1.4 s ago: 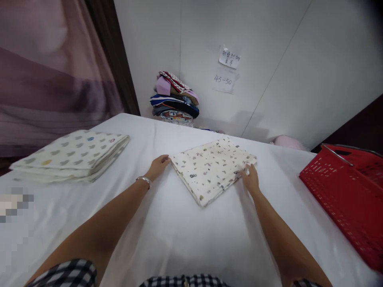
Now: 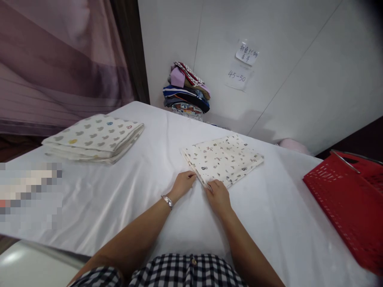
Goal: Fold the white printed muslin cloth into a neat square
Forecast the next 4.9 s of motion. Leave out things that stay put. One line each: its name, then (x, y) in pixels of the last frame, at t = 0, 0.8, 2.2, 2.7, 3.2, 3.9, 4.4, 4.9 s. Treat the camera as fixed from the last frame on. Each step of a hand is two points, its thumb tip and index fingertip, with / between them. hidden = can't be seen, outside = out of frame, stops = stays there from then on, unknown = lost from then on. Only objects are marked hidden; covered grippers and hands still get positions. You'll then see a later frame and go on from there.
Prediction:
white muslin cloth with small printed motifs: (222, 160) (221, 160) (223, 160) (222, 160) (222, 160) (213, 163) (213, 166) (213, 166)
left hand: (196, 176)/(198, 179) (201, 177)/(201, 179) (196, 163)/(195, 164) (193, 163)/(192, 167) (189, 154)/(184, 153) unknown
right hand: (207, 188)/(206, 187) (206, 190)/(206, 183) (216, 191)/(209, 184) (215, 192)/(206, 186) (212, 197)/(205, 185) (190, 196)/(185, 190) (199, 202)/(190, 194) (229, 186)/(224, 180)

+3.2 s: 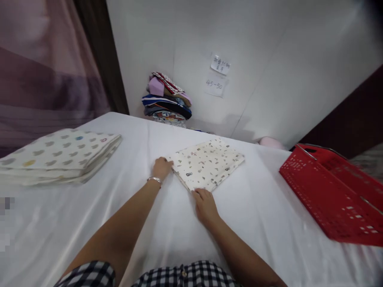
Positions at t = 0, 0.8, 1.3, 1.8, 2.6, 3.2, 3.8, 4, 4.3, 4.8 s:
white muslin cloth with small printed motifs: (206, 164) (197, 168) (197, 171) stops
right hand: (199, 202)/(191, 192) (176, 206)/(171, 200) (185, 210)/(175, 203) (215, 189)/(210, 184) (215, 191)/(209, 185) (214, 186)/(209, 183) (213, 183)/(208, 180) (212, 186)/(207, 184) (212, 184)/(207, 182) (213, 188)/(206, 186)

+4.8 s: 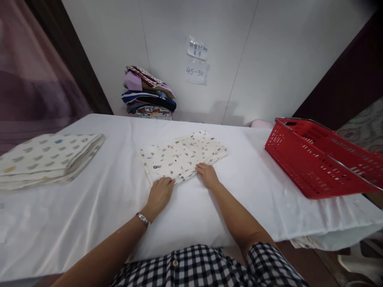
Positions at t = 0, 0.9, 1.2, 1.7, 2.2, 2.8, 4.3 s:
white muslin cloth with small printed motifs: (182, 157) (179, 157) (181, 157) (180, 157) (193, 161) (196, 159) (198, 161)
left hand: (171, 185)/(175, 183) (170, 186)/(174, 181) (170, 186)/(173, 181) (173, 186)/(174, 181) (175, 188)/(179, 187) (177, 193)/(181, 187) (150, 153)/(150, 154)
right hand: (199, 171)/(193, 170) (225, 150)/(226, 153) (225, 149)/(226, 149) (225, 152)/(226, 153) (236, 158)/(236, 158) (200, 173)/(198, 166) unknown

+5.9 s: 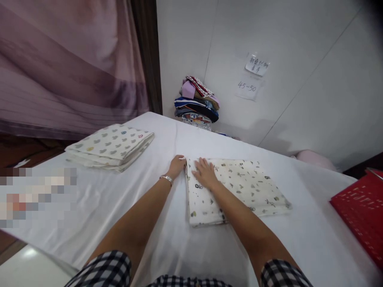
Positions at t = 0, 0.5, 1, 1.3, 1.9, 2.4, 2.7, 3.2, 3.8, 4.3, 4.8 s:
white muslin cloth with small printed motifs: (234, 188) (234, 188) (235, 188) (234, 188) (234, 189) (230, 188) (230, 188) (230, 187) (214, 183) stops
left hand: (186, 160)/(184, 157) (188, 162)/(183, 158) (192, 183)/(188, 172) (190, 185)/(183, 173) (192, 180)/(186, 174) (192, 180)/(184, 172) (195, 179)/(191, 184) (195, 176)/(192, 176) (181, 171)/(175, 173) (178, 182)/(173, 181) (180, 169)/(176, 172)
right hand: (193, 171)/(195, 162) (190, 196)/(190, 183) (190, 209)/(192, 192) (190, 220)/(190, 202) (187, 229)/(186, 209) (201, 209)/(201, 194) (207, 204)/(208, 190) (203, 205)/(204, 193) (205, 203)/(206, 189) (225, 195)/(223, 188) (252, 189)/(257, 187)

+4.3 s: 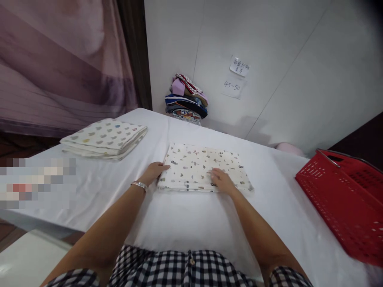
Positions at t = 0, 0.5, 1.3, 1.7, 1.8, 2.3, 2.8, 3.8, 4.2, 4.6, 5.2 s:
white muslin cloth with small printed motifs: (204, 167) (204, 167) (207, 159) (206, 164) (206, 164) (207, 164) (205, 164) (203, 162) (204, 162) stops
left hand: (172, 167)/(168, 167) (174, 157)/(170, 160) (178, 157)/(170, 154) (170, 162)/(162, 155) (167, 161)/(160, 156) (181, 176)/(183, 169) (180, 175)/(182, 171) (183, 176)/(187, 174) (184, 175)/(187, 173) (185, 176)/(187, 172) (188, 175)/(188, 171)
right hand: (213, 176)/(211, 172) (235, 171)/(240, 170) (243, 174)/(244, 172) (244, 185)/(247, 179) (244, 186)/(248, 179) (209, 183)/(206, 177) (210, 181)/(207, 177) (212, 184)/(209, 178) (214, 184)/(211, 177) (215, 184)/(211, 177) (218, 182)/(214, 179)

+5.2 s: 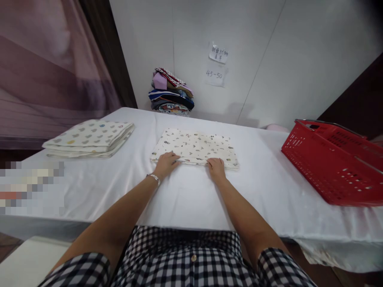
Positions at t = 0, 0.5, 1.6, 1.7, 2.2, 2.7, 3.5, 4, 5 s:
right hand: (209, 163)/(205, 162) (208, 163)/(205, 161) (207, 163)/(205, 162) (208, 162)/(205, 161) (209, 164)/(205, 158) (229, 164)/(226, 159) (236, 163)/(237, 161) (234, 165)/(237, 164) (232, 165)/(237, 165)

